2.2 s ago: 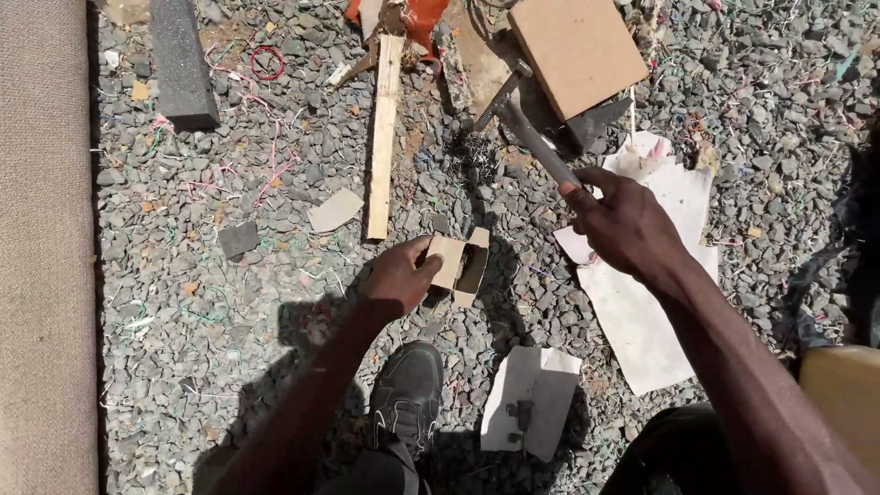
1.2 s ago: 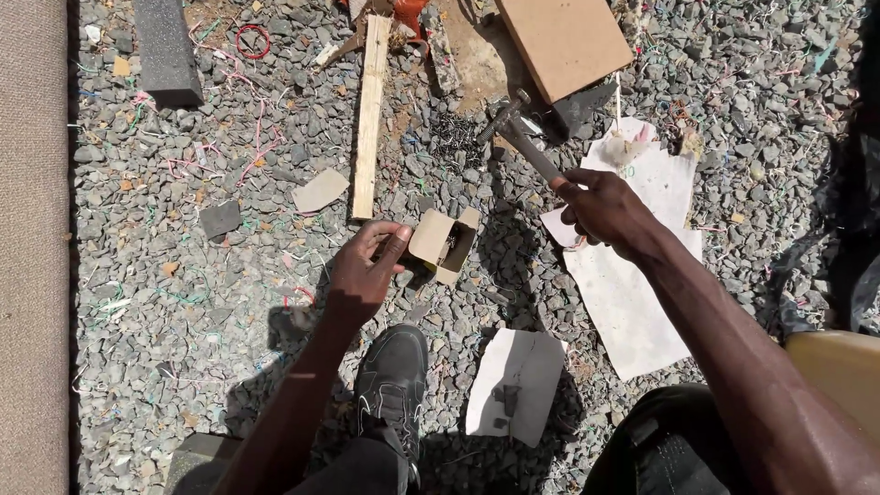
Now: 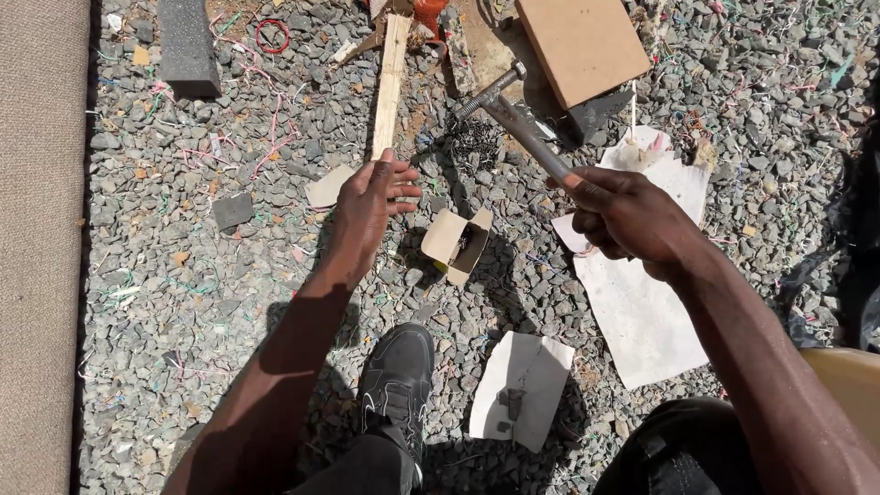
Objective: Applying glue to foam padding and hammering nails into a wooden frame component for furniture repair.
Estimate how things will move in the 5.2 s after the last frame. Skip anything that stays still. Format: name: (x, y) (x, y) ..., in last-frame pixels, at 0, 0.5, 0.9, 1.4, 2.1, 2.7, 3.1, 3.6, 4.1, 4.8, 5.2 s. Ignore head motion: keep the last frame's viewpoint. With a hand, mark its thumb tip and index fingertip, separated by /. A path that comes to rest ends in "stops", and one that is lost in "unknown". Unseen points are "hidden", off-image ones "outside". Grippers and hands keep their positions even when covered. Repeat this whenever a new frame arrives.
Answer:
metal hammer with bolt head: (529, 140) (473, 164) (446, 188) (546, 148) (530, 155) (512, 159) (460, 185) (447, 193) (542, 128) (541, 127) (551, 120)
bunch of small black nails: (472, 143) (472, 143) (472, 143) (397, 188) (407, 210) (385, 179) (393, 175) (430, 160) (474, 142) stops
left hand: (388, 153)/(407, 170) (384, 120)/(407, 155) (361, 134)/(370, 157) (388, 157)/(401, 172) (397, 172)/(416, 198) (370, 142)/(403, 157) (361, 121)/(391, 155) (367, 150)/(371, 192) (444, 171)/(462, 210) (455, 206)/(494, 226) (461, 213)/(505, 228)
right hand: (571, 184)/(554, 185) (532, 220)/(524, 200) (498, 237)/(474, 226) (571, 180)/(569, 182) (556, 190)/(555, 189) (559, 200)/(542, 192) (512, 235)/(504, 214) (517, 241)/(489, 229) (580, 178)/(550, 179) (584, 180)/(547, 185) (591, 177)/(556, 182)

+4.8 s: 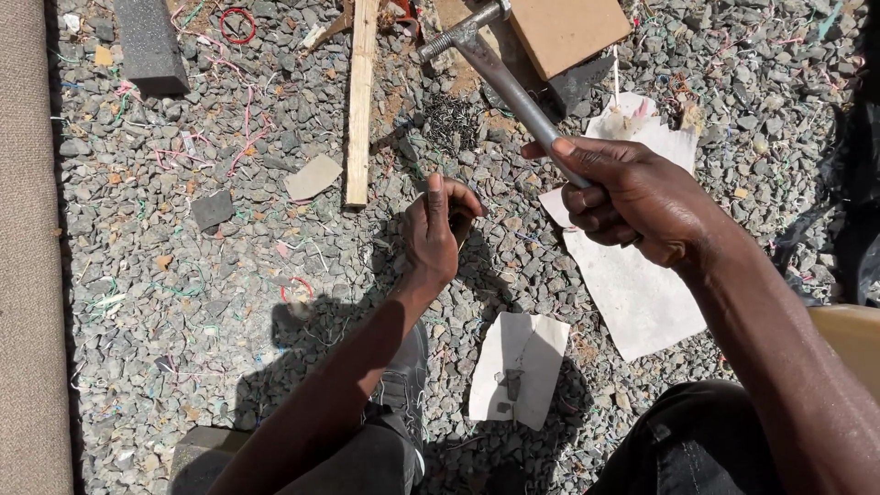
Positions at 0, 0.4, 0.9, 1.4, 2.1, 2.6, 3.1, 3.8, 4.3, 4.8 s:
metal hammer with bolt head: (513, 96) (523, 88) (527, 127) (515, 121) (505, 130) (505, 130) (448, 158) (466, 137) (501, 132) (495, 136)
small open cardboard box: (461, 224) (461, 224) (460, 212) (486, 229) (465, 230) stops
bunch of small black nails: (452, 121) (452, 121) (452, 121) (452, 121) (452, 121) (452, 121) (365, 150) (378, 182) (387, 201) (376, 205)
left hand: (432, 187)/(476, 206) (438, 194)/(487, 207) (471, 255)/(454, 196) (470, 265)/(485, 212) (502, 255)/(458, 197) (394, 167)/(387, 163) (326, 104)/(374, 135) (355, 137)/(363, 172) (359, 161)/(396, 186) (358, 161)/(393, 189)
right hand: (561, 149)/(524, 158) (568, 145)/(534, 154) (558, 162)/(548, 167) (543, 155)/(537, 159) (538, 161)/(533, 167) (541, 164)/(526, 173) (510, 198)/(484, 193) (516, 180)/(495, 186) (533, 170)/(530, 175) (527, 166)/(522, 173)

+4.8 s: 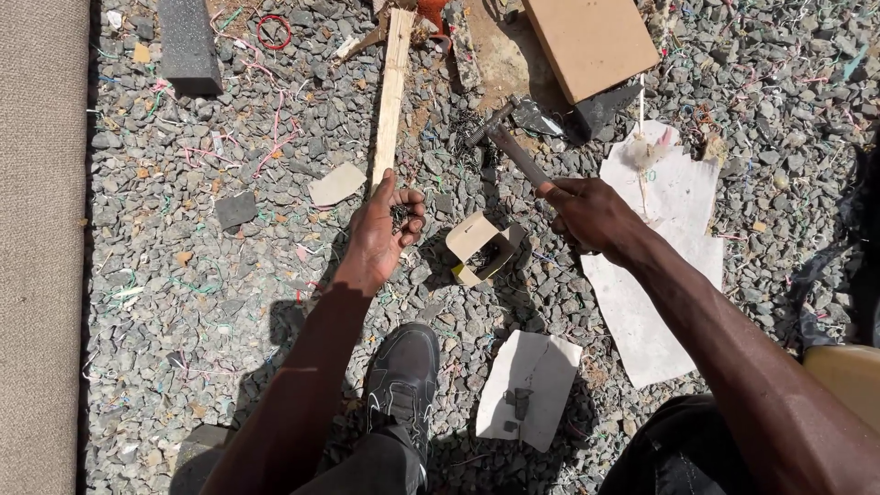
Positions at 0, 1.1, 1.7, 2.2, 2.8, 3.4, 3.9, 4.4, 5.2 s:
metal hammer with bolt head: (520, 155) (489, 186) (465, 206) (551, 164) (544, 170) (544, 169) (509, 181) (453, 217) (534, 142)
bunch of small black nails: (399, 216) (399, 188) hidden hidden hidden (405, 221) (396, 207) hidden hidden
left hand: (384, 171)/(415, 200) (361, 145)/(418, 172) (371, 165)/(372, 210) (388, 178)/(404, 207) (386, 184)/(398, 216) (396, 183)/(413, 211) (365, 162)/(412, 181) (368, 167)/(383, 191) (381, 183)/(402, 224)
right hand: (550, 187)/(544, 193) (544, 220)/(518, 223) (520, 238)/(495, 241) (586, 200)/(582, 203) (570, 203)/(567, 209) (571, 200)/(566, 205) (556, 212)/(530, 228) (506, 254)/(486, 243) (559, 180)/(548, 180)

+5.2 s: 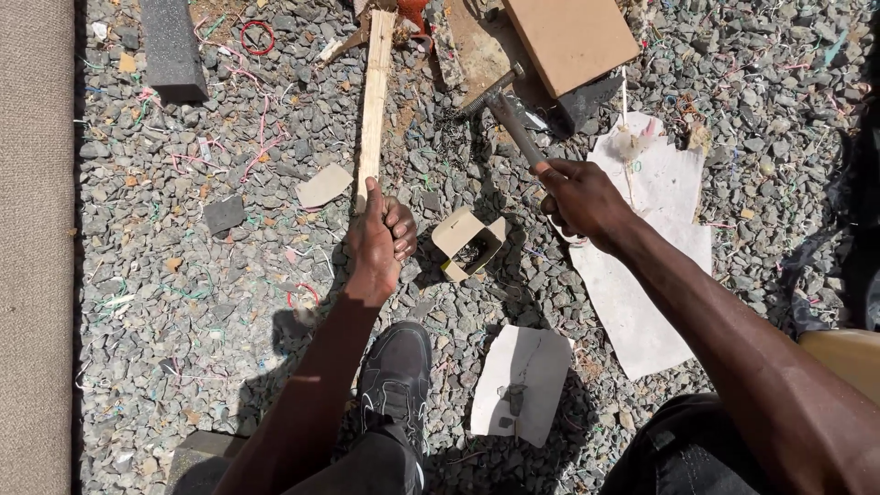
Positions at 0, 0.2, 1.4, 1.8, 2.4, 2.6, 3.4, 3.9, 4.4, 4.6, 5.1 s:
metal hammer with bolt head: (518, 132) (517, 130) (499, 118) (448, 174) (445, 200) (444, 198) (509, 147) (501, 152) (480, 157) (456, 179) (446, 182)
bunch of small black nails: hidden hidden (376, 210) (366, 184) hidden hidden hidden (381, 209) (382, 180) (382, 183) hidden
left hand: (366, 177)/(390, 218) (381, 180)/(395, 217) (363, 175)/(390, 192) (308, 142)/(371, 158) (370, 157)/(371, 195) (363, 155)/(368, 195) (363, 167)/(373, 210) (370, 166)/(386, 198) (341, 135)/(397, 158) (346, 129)/(391, 165) (364, 145)/(364, 189)
right hand: (544, 169)/(534, 170) (543, 166)/(533, 169) (544, 157)/(525, 160) (517, 210)/(486, 205) (504, 234)/(476, 228) (502, 233)/(478, 241) (536, 185)/(529, 185) (534, 184)/(526, 191) (533, 191)/(505, 199) (518, 215)/(491, 210) (506, 213)/(476, 221)

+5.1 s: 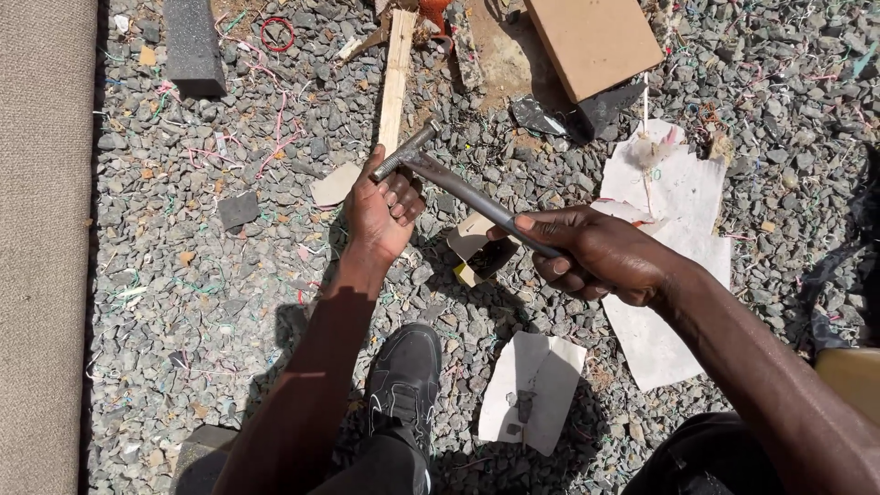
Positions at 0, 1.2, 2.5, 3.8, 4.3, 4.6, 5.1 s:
metal hammer with bolt head: (465, 191) (533, 162) (474, 197) (624, 246) stops
bunch of small black nails: hidden hidden (399, 205) (556, 199) (786, 317) (796, 322) (815, 333)
left hand: (380, 150)/(380, 194) (385, 173)/(391, 212) (365, 153)/(402, 193) (529, 127)/(567, 185) outside outside (682, 222)/(755, 215)
right hand: (526, 224)/(494, 231) (567, 197)/(564, 197) (527, 233)/(505, 223) (683, 228)/(593, 217) (770, 268)/(695, 211) (765, 262)/(706, 213) outside/(819, 239)

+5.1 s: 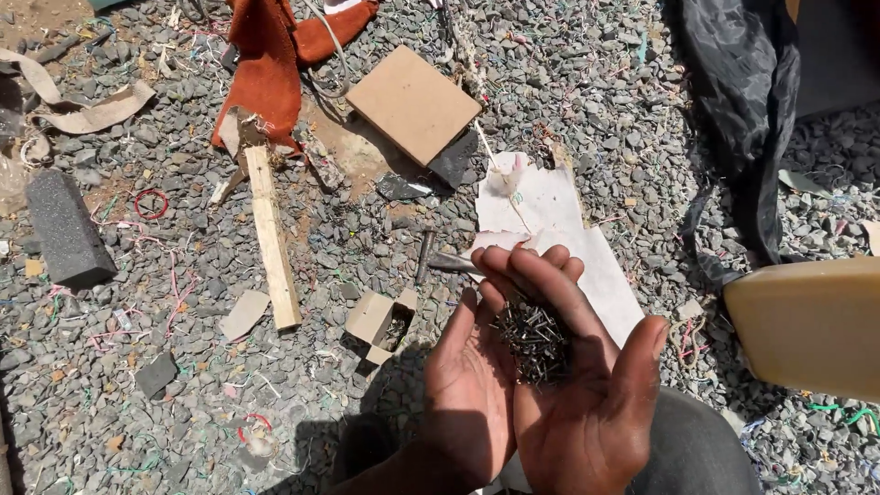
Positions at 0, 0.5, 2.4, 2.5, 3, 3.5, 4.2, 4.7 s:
small open cardboard box: (381, 325) (381, 325) (381, 325) (382, 326) (388, 330) (401, 339) (380, 352) (386, 330)
bunch of small black nails: (532, 341) (504, 358) (469, 380) (434, 427) hidden hidden hidden (394, 323)
left hand: (451, 275)/(513, 243) (483, 290)/(549, 256) (376, 363)/(503, 290) (273, 356)/(423, 261) (401, 366)/(366, 313) (413, 355)/(390, 320) (402, 360)/(381, 318) (397, 355)/(360, 302)
right hand: (667, 323)/(518, 264) (632, 374)/(496, 281) (457, 319)/(415, 302) (409, 358)/(397, 357) (386, 250)/(418, 300) (370, 258)/(396, 313) (329, 292)/(364, 373) (337, 292)/(323, 306)

